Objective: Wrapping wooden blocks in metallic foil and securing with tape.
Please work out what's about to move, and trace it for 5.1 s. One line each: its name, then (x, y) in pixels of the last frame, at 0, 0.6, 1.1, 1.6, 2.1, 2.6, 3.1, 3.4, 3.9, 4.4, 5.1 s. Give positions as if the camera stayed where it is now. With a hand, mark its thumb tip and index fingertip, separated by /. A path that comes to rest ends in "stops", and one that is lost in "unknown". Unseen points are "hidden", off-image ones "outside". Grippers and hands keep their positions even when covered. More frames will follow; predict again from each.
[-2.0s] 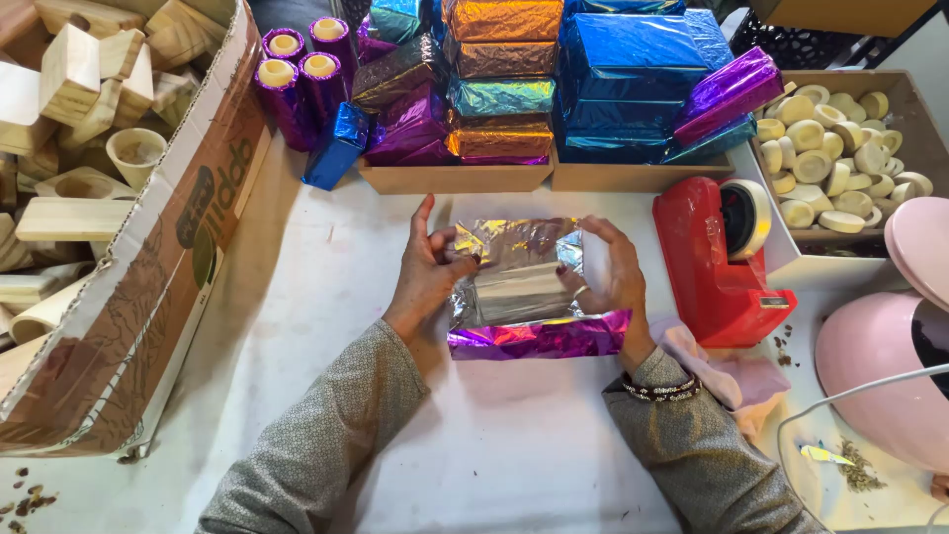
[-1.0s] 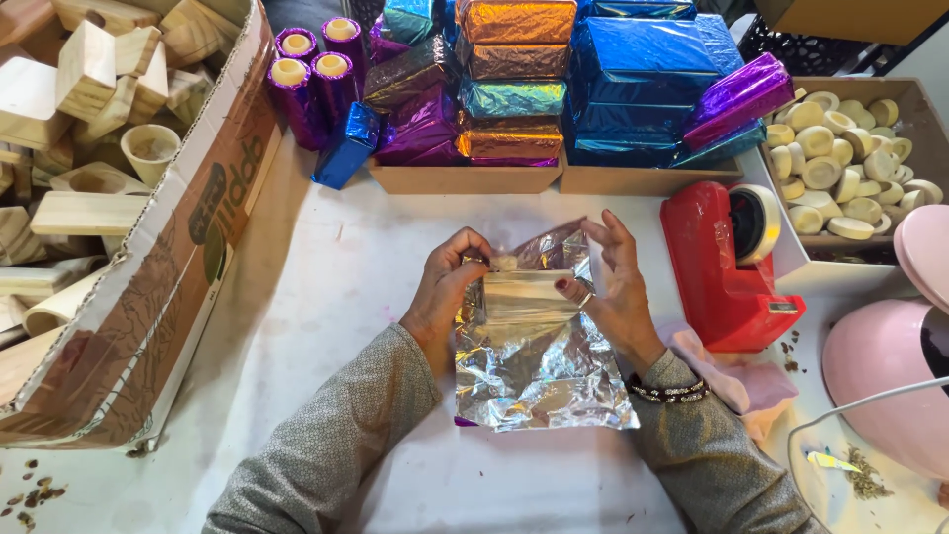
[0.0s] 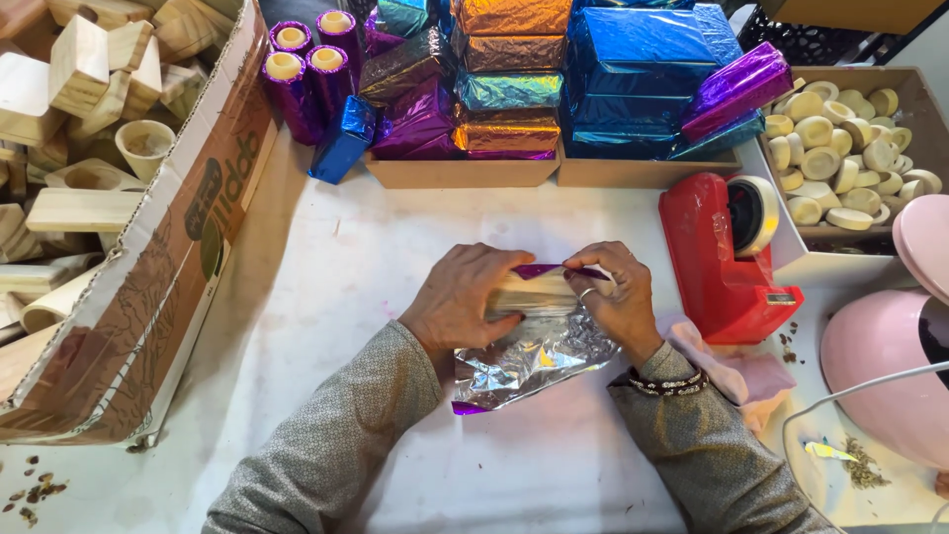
purple and silver foil sheet: (534, 326) (541, 327) (535, 316) (531, 309) (529, 306) (527, 298) (522, 297) (527, 296) (541, 289) stops
left hand: (513, 314)/(523, 260) (514, 311)/(519, 271) (515, 307)/(516, 273) (515, 301)/(506, 278) (507, 299)/(511, 270) (507, 294)/(505, 282) (505, 289)/(503, 285) (508, 294)/(516, 258) (505, 295)/(513, 277) stops
right hand: (571, 277)/(569, 267) (572, 287)/(573, 281) (572, 298)/(572, 290) (560, 298)/(556, 282) (563, 299)/(547, 282) (567, 298)/(552, 285) (549, 290)/(541, 270) (557, 285)/(544, 274) (587, 262)/(587, 238) (594, 244)/(598, 248) (596, 253)/(594, 244)

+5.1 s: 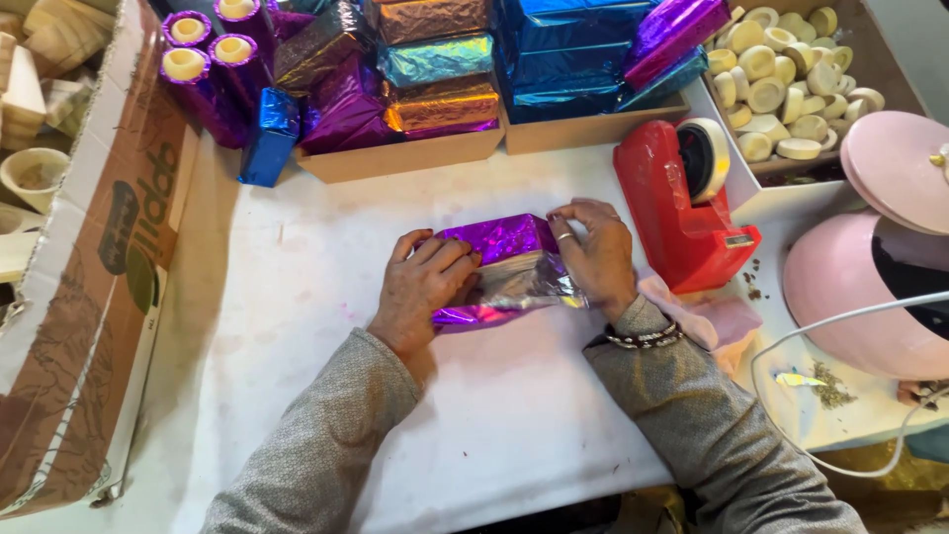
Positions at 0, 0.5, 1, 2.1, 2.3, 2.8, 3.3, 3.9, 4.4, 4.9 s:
purple and silver foil sheet: (504, 268) (507, 279) (506, 276) (495, 291) (506, 288) (500, 288) (505, 285) (498, 260) (514, 289) (516, 289)
left hand: (473, 277)/(474, 260) (475, 278)/(478, 261) (473, 276)/(476, 260) (474, 280)/(477, 261) (479, 281)/(476, 260) (472, 281)/(476, 260) (474, 284)/(487, 251) (466, 281)/(477, 261) (511, 330)/(488, 266) (514, 333)/(491, 261)
right hand: (558, 224)/(555, 214) (541, 239)/(540, 228) (674, 282)/(669, 272) (515, 316)/(518, 298) (510, 368)/(506, 340) (528, 280)/(522, 235) (551, 285)/(547, 255) (748, 233)/(752, 229) (585, 229)/(574, 203) (580, 361)/(580, 331)

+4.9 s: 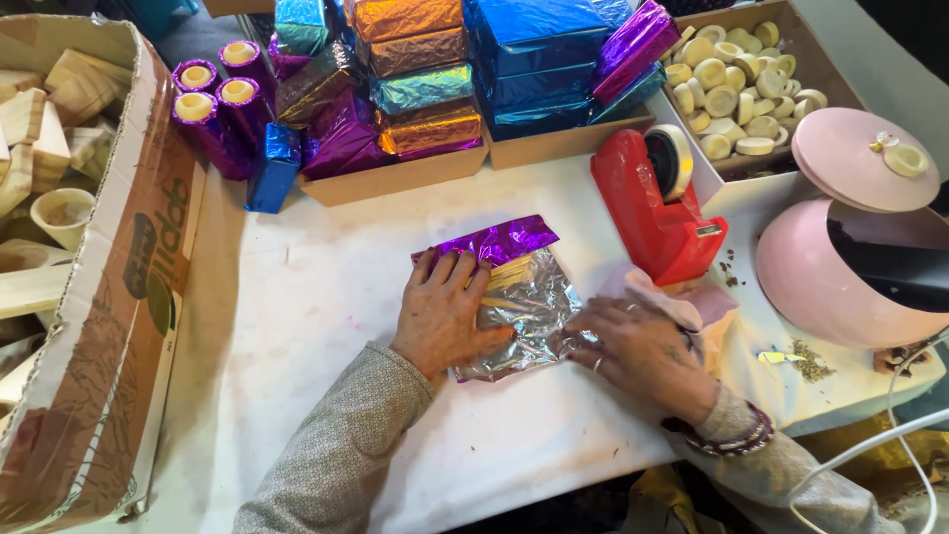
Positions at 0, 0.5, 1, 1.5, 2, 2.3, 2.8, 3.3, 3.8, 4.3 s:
piece of clear tape: hidden hidden (691, 211) (703, 207) (713, 233) (711, 241) (712, 240) (716, 242) (709, 246) (708, 254)
right hand: (573, 357)/(571, 328) (718, 218)/(724, 216) (703, 210)/(695, 214) (718, 216)/(710, 204) (722, 235)/(724, 231) (719, 241)/(723, 239) (714, 243)/(722, 243) (755, 231)/(729, 247) (714, 244)/(708, 252) (711, 253)/(709, 263)

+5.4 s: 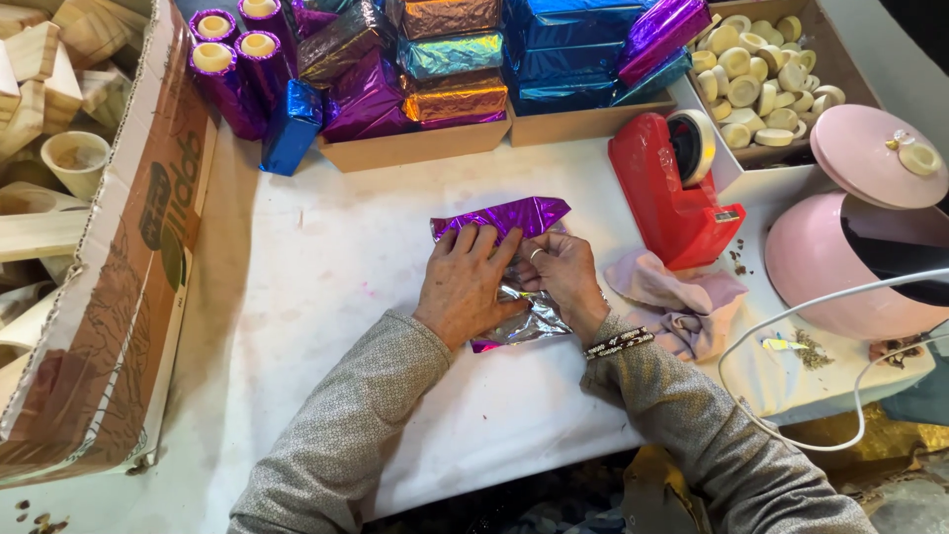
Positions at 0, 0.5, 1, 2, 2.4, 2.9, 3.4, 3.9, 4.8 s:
purple and silver foil sheet: (513, 270) (515, 270) (524, 268) (521, 260) (524, 264) (531, 260) (531, 252) (524, 223) (503, 221)
left hand: (524, 311)/(515, 227) (524, 311)/(510, 234) (527, 310)/(511, 232) (499, 246)/(490, 219) (494, 253)/(496, 225) (530, 340)/(509, 302) (508, 320)/(505, 311) (484, 228)/(477, 215) (477, 241)/(467, 217)
right hand: (525, 243)/(520, 253) (528, 263)/(527, 265) (550, 221)/(546, 204) (533, 234)/(521, 207) (547, 219)/(534, 198) (571, 201)/(554, 198) (642, 171)/(576, 192) (557, 220)/(547, 194) (557, 204)/(543, 213)

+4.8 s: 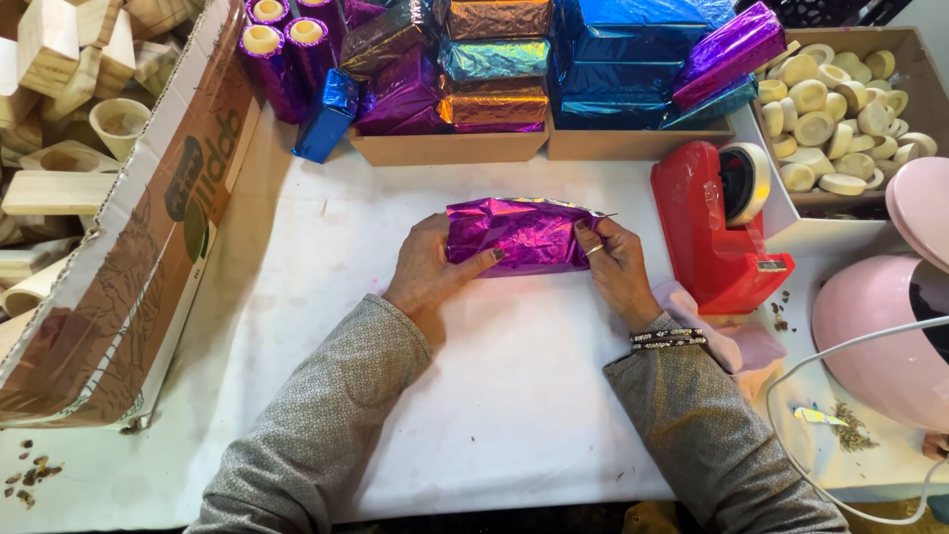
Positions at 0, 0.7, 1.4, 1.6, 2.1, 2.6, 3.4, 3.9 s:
purple and silver foil sheet: (522, 237) (520, 249) (524, 249) (524, 251) (528, 251) (526, 259) (519, 272) (511, 272)
left hand: (490, 254)/(484, 229) (483, 243)/(476, 231) (484, 251)/(475, 217) (483, 252)/(475, 219) (478, 247)/(485, 226) (489, 261)/(488, 249) stops
right hand: (581, 227)/(566, 235) (568, 230)/(561, 229) (578, 222)/(599, 190) (567, 233)/(568, 218) (569, 243)/(572, 233) (574, 240)/(568, 238) (565, 239)/(559, 240) (556, 252)/(558, 242)

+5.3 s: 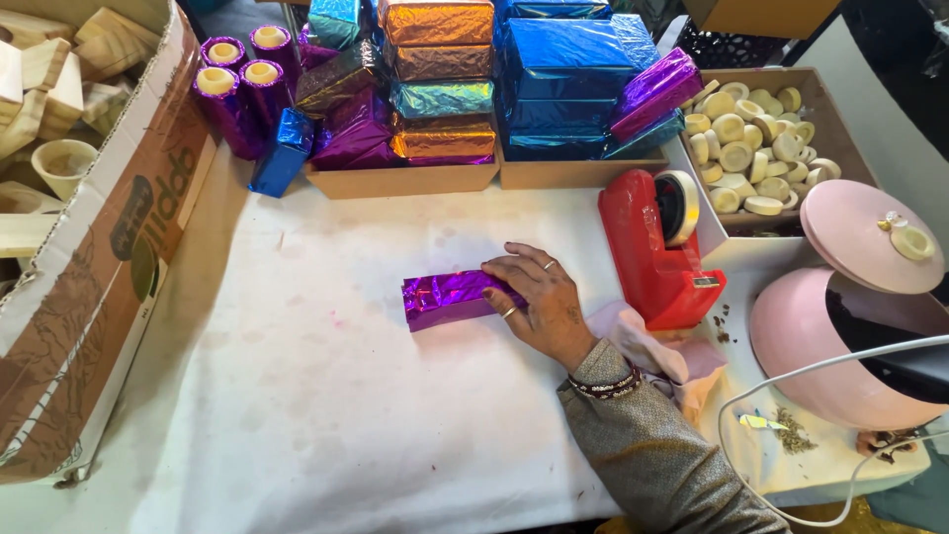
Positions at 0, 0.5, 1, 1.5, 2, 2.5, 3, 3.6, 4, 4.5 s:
purple and silver foil sheet: (467, 295) (467, 296) (466, 297) (469, 294) (476, 297) (490, 292) (478, 293) (489, 299) stops
right hand: (485, 295)/(487, 268) (486, 294)/(487, 267) (486, 295)/(486, 268) (487, 295)/(489, 266) (494, 296)/(492, 270) (563, 244)/(561, 230) (500, 285)/(505, 263) (479, 313)/(500, 282) (478, 334)/(494, 280) (513, 319)/(495, 288)

